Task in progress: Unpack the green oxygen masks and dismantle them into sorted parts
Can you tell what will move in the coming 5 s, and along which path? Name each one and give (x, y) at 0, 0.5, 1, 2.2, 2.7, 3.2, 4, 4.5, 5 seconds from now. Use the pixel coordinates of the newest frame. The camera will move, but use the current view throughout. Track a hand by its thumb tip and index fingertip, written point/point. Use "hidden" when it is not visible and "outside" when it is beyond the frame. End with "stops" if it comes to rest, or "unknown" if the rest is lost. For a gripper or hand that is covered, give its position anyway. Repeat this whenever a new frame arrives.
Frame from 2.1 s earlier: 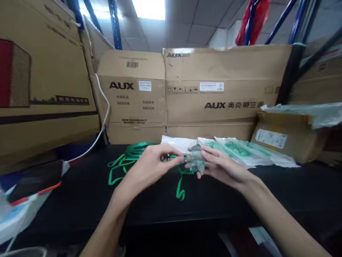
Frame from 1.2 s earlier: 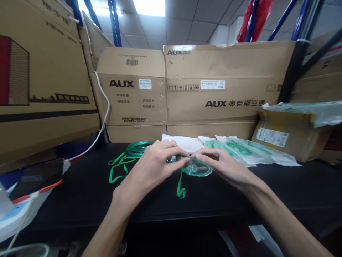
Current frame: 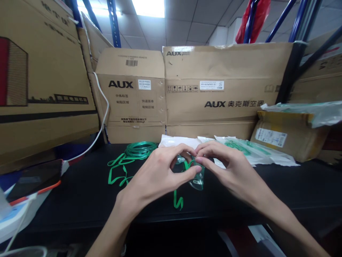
clear green oxygen mask: (196, 174) (193, 172) (196, 171) (191, 165) (187, 161) (203, 154) (256, 118) (218, 143) (211, 148)
green elastic strap: (177, 191) (174, 200) (177, 203) (191, 204) (185, 194) (185, 189) (231, 167) (193, 145) (190, 148)
left hand: (197, 168)/(198, 161) (194, 168)/(196, 161) (195, 168)/(198, 157) (192, 167)/(195, 160) (192, 164)/(190, 156) (198, 159)/(193, 150) (220, 204)/(212, 211) (191, 152)/(187, 161) (190, 152)/(183, 167)
right hand: (197, 158)/(199, 165) (199, 158)/(201, 163) (202, 156)/(200, 161) (196, 158)/(199, 165) (215, 143)/(218, 149) (196, 159)/(196, 144) (257, 115)/(257, 117) (218, 140)/(209, 148) (207, 146)/(197, 143)

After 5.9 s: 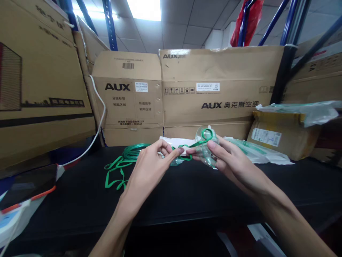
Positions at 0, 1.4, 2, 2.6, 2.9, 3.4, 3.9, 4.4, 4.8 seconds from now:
clear green oxygen mask: (206, 146) (201, 146) (202, 146) (200, 149) (201, 147) (200, 148) (199, 149) (199, 151) (194, 159)
green elastic strap: (190, 148) (193, 152) (183, 161) (177, 172) (175, 166) (180, 167) (179, 170) (177, 180) (176, 175)
left hand: (183, 149)/(172, 158) (185, 148)/(188, 143) (184, 151)/(185, 151) (187, 148)/(185, 149) (181, 143)/(186, 141) (185, 153)/(186, 163) (182, 153)/(181, 156) (183, 152)/(187, 146) (183, 152)/(191, 146)
right hand: (208, 142)/(196, 141) (198, 156)/(194, 139) (200, 156)/(194, 138) (198, 160)/(192, 143) (199, 158)/(193, 139) (198, 159)/(190, 140) (198, 163)/(190, 143) (196, 163)/(198, 147) (206, 148)/(196, 148)

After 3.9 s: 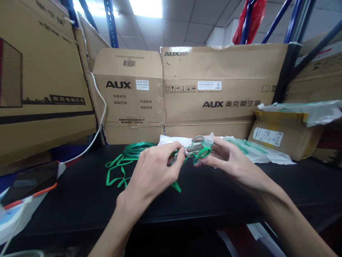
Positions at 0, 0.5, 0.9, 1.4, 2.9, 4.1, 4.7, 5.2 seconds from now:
clear green oxygen mask: (201, 148) (201, 149) (196, 157) (197, 164) (188, 152) (190, 156) (197, 145) (219, 134)
green elastic strap: (181, 168) (178, 178) (178, 173) (185, 170) (186, 155) (184, 158) (186, 158) (195, 151)
left hand: (183, 151)/(182, 154) (184, 150)/(188, 144) (184, 150)/(192, 145) (187, 152)/(195, 148) (192, 158)/(198, 147) (189, 156)/(190, 151) (193, 156)/(194, 141) (181, 164)/(178, 165)
right hand: (199, 162)/(191, 142) (198, 162)/(200, 146) (208, 146)/(198, 147) (198, 148)/(198, 153) (198, 152)/(200, 152) (231, 132)/(228, 133) (200, 146)/(201, 139) (218, 137)/(219, 132)

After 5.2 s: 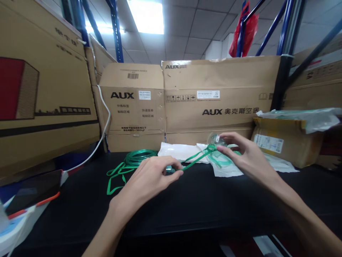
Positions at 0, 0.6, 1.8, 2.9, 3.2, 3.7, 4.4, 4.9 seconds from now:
clear green oxygen mask: (217, 141) (210, 188) (207, 188) (221, 179) (228, 178) (216, 172) (197, 178) (210, 154)
green elastic strap: (194, 158) (188, 190) (186, 195) (206, 191) (228, 199) (228, 199) (197, 194) (211, 187)
coiled green oxygen tubing: (141, 156) (141, 156) (140, 156) (183, 154) (190, 196) (189, 197) (194, 199) (188, 196)
left hand: (181, 172)/(178, 173) (174, 192)/(174, 197) (147, 155)/(146, 153) (178, 141)/(170, 157) (181, 225)/(183, 216) (166, 209)/(172, 203) (188, 192)/(190, 196) (190, 189)/(185, 199)
right hand: (217, 145)/(217, 140) (216, 194)/(203, 182) (211, 193)/(198, 182) (217, 181)/(213, 178) (224, 178)/(218, 173) (210, 173)/(207, 165) (198, 168)/(195, 168) (202, 151)/(202, 148)

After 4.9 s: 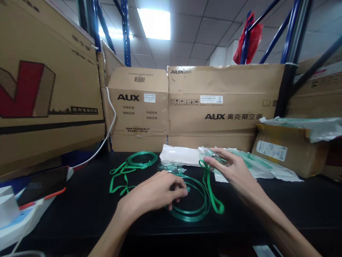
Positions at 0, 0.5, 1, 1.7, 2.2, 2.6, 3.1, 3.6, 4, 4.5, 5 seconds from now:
clear green oxygen mask: (212, 158) (208, 178) (202, 186) (200, 180) (201, 179) (200, 174) (201, 174) (201, 173) (200, 173) (202, 169) (201, 168)
green elastic strap: (211, 191) (207, 201) (203, 210) (204, 209) (210, 217) (206, 211) (208, 207) (212, 202) (213, 204) (215, 197) (215, 198)
left hand: (190, 192)/(185, 202) (188, 186)/(186, 190) (186, 184)/(187, 185) (189, 176)/(188, 178) (189, 175)/(188, 177) (185, 170)/(187, 173) (188, 169)/(186, 177) (188, 170)/(188, 178) (189, 169)/(189, 176) (189, 168)/(191, 170) (189, 168)/(192, 168)
right hand: (204, 156)/(204, 152) (199, 183)/(195, 174) (196, 190)/(191, 181) (197, 181)/(196, 179) (198, 179)/(196, 179) (196, 176)/(192, 172) (193, 181)/(190, 173) (196, 178)/(191, 166) (196, 177)/(195, 172) (198, 173)/(194, 165) (199, 171)/(195, 166)

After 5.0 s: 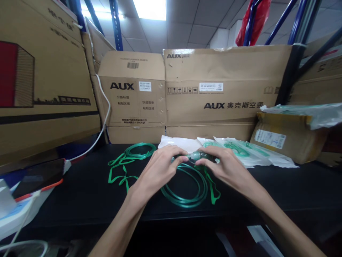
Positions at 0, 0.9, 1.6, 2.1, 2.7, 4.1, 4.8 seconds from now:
green elastic strap: (213, 186) (206, 191) (209, 186) (213, 185) (215, 181) (214, 196) (206, 197)
left hand: (187, 157)/(190, 157) (183, 154)/(188, 156) (181, 157)/(188, 160) (186, 160)/(185, 170) (189, 167)/(189, 176) (185, 164)/(189, 168) (188, 159)/(192, 156)
right hand: (197, 160)/(193, 155) (194, 159)/(193, 157) (197, 160)/(195, 159) (197, 165)/(193, 154) (200, 164)/(193, 158) (198, 164)/(194, 163) (195, 159)/(200, 166)

